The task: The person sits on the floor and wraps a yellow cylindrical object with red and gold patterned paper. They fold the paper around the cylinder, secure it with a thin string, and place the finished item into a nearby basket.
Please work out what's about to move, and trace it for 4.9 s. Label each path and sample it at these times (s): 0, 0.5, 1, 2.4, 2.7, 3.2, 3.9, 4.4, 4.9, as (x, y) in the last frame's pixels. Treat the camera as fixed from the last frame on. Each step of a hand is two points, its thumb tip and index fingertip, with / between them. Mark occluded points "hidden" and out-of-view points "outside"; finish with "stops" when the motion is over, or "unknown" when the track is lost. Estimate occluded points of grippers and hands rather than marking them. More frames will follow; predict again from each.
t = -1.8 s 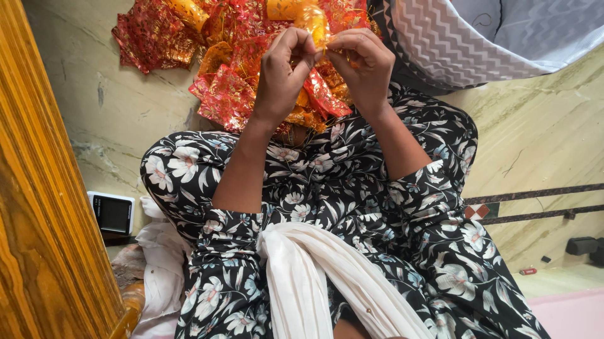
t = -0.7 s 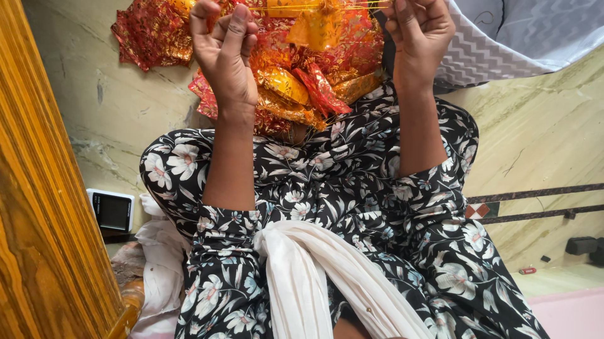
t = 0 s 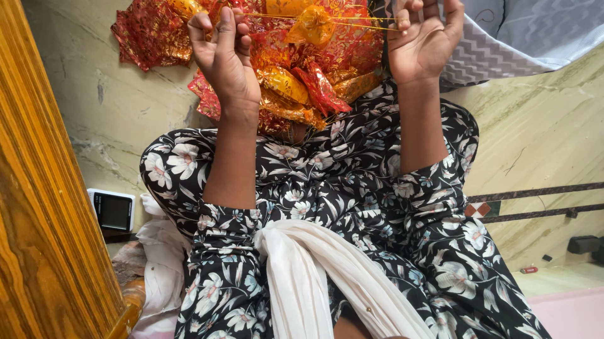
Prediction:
yellow drawstring pouch with cylinder: (312, 27) (292, 43) (321, 49) (301, 36) (304, 36) (327, 22) (323, 24) (329, 39) (323, 42)
left hand: (222, 14)/(211, 22) (267, 19)/(256, 28) (311, 42)/(296, 17) (296, 31)/(287, 12) (289, 29)/(280, 24) (309, 35)/(297, 8) (311, 41)/(299, 13) (316, 47)/(310, 25) (312, 40)/(307, 26)
right hand: outside (344, 35)/outside (331, 42)/(334, 26) (325, 52)/(319, 45) (328, 53)/(325, 31) (353, 35)/(360, 10) (352, 30)/(359, 11) (355, 33)/(355, 14) (342, 41)/(346, 14)

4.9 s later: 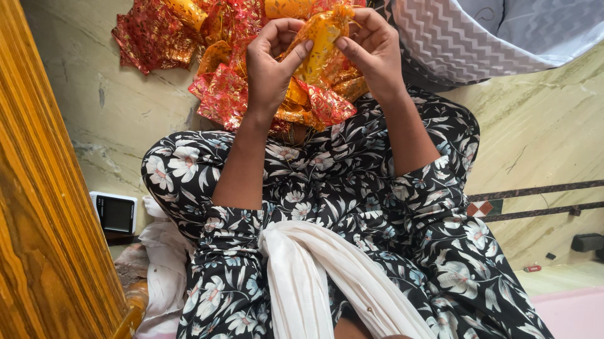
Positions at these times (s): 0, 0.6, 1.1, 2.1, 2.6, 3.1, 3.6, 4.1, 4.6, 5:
yellow drawstring pouch with cylinder: (321, 43) (328, 45) (340, 44) (451, 17) (460, 16) (460, 16) hidden hidden hidden hidden
red and gold drawstring pouch: hidden hidden hidden (276, 46) (284, 50) (276, 31) (311, 20) (304, 44) (296, 48) (298, 49)
left hand: (310, 41)/(305, 27) (311, 47)/(315, 32) (314, 48)/(313, 40) (277, 58)/(264, 31) (282, 53)/(276, 44) (256, 17)/(255, 10) (285, 32)/(268, 19) (318, 48)/(302, 10) (271, 20)/(270, 4) (253, 17)/(252, 11)
right hand: (340, 42)/(343, 15) (339, 43)/(344, 15) (353, 43)/(357, 23) (450, 13)/(469, 13) (389, 11)/(391, 15) (336, 57)/(337, 10) (342, 38)/(348, 37) (324, 53)/(330, 51) (332, 46)/(328, 48) (341, 39)/(336, 47)

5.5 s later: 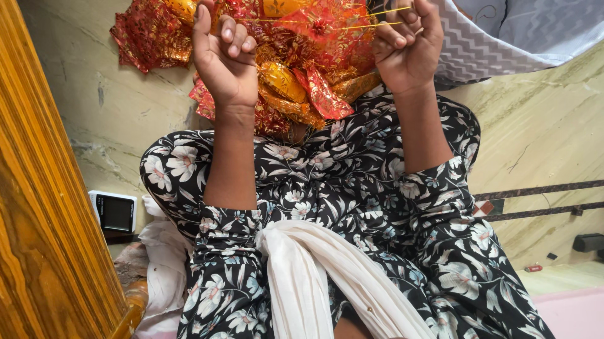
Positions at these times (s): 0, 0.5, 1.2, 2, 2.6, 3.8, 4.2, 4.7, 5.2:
red and gold drawstring pouch: (310, 25) (278, 31) (294, 55) (312, 38) (319, 68) (313, 75) (304, 76) (343, 88) (321, 66)
left hand: (197, 15)/(209, 3) (226, 14)/(225, 6) (275, 27)/(272, 5) (286, 23)/(287, 28) (311, 43)/(309, 43) (311, 47)/(306, 22) (285, 29)/(288, 20) (311, 52)/(308, 60) (298, 34)/(291, 22)
right hand: outside/(416, 24) (355, 25)/(369, 1) (298, 72)/(302, 59) (350, 30)/(346, 36) (338, 35)/(341, 36) (312, 61)/(326, 39) (319, 59)/(331, 63) (372, 19)/(354, 39) (353, 25)/(348, 21)

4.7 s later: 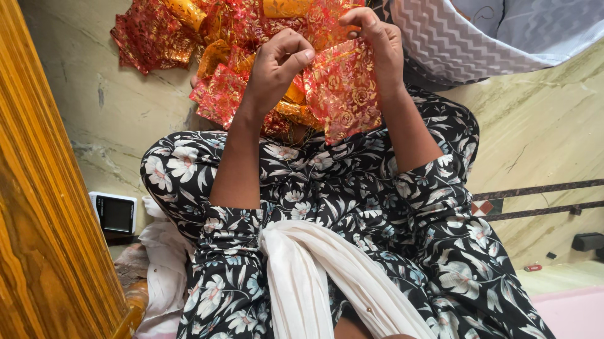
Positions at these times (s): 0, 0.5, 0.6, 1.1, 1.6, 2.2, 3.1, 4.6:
red and gold drawstring pouch: (343, 89) (320, 66) (321, 59) (332, 43) (316, 25) (266, 19) hidden hidden
left hand: (311, 52)/(308, 61) (297, 34)/(290, 22) (292, 31)/(286, 11) (264, 19)/(268, 6) (205, 14)/(228, 5) (271, 32)/(287, 63) (314, 73)/(321, 64) (318, 51)/(310, 52)
right hand: (371, 20)/(354, 39) (352, 25)/(347, 21) (354, 22)/(351, 17) (377, 7)/(375, 12) (397, 3)/(393, 4) (311, 66)/(319, 27) outside (386, 14)/(386, 5)

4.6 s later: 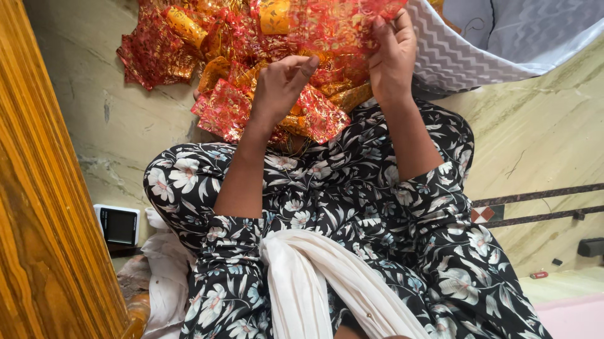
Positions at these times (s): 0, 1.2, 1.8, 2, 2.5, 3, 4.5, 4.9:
red and gold drawstring pouch: (342, 25) (329, 66) (321, 58) (323, 57) (327, 68) (323, 75) (341, 58) (365, 111)
left hand: (315, 60)/(307, 61) (295, 46)/(294, 33) (279, 38)/(281, 41) (287, 39)/(287, 36) (332, 87)/(331, 41) (323, 76)/(320, 67) (303, 54)/(305, 46) (325, 82)/(329, 71)
right hand: (378, 23)/(378, 14) (363, 27)/(362, 28) (375, 24)/(369, 30) (374, 25)/(369, 30) (340, 47)/(339, 49) (390, 17)/(385, 23) (377, 21)/(374, 7) (339, 65)/(327, 54)

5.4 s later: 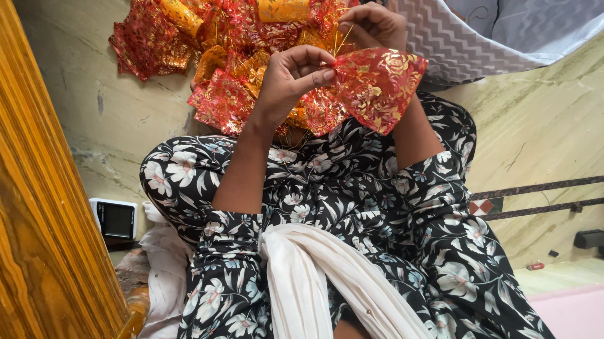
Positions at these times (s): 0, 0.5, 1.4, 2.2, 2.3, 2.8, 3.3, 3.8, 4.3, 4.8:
red and gold drawstring pouch: (379, 85) (350, 31) (306, 17) (301, 17) (278, 22) (293, 27) (332, 100) (352, 82) (330, 44) (315, 82)
left hand: (329, 72)/(331, 61) (303, 46)/(299, 31) (292, 37)/(296, 31) (288, 42)/(284, 32) (276, 31)/(271, 23) (300, 48)/(304, 40) (322, 76)/(329, 65) (316, 61)/(322, 49) (303, 43)/(304, 27) (301, 60)/(305, 54)
right hand: (344, 27)/(345, 23) (348, 29)/(345, 13) (348, 47)/(347, 51) (305, 71)/(302, 66) (301, 80)/(300, 73) (335, 50)/(338, 49) (331, 55)/(323, 59) (335, 38)/(329, 47) (306, 71)/(306, 67) (321, 54)/(324, 50)

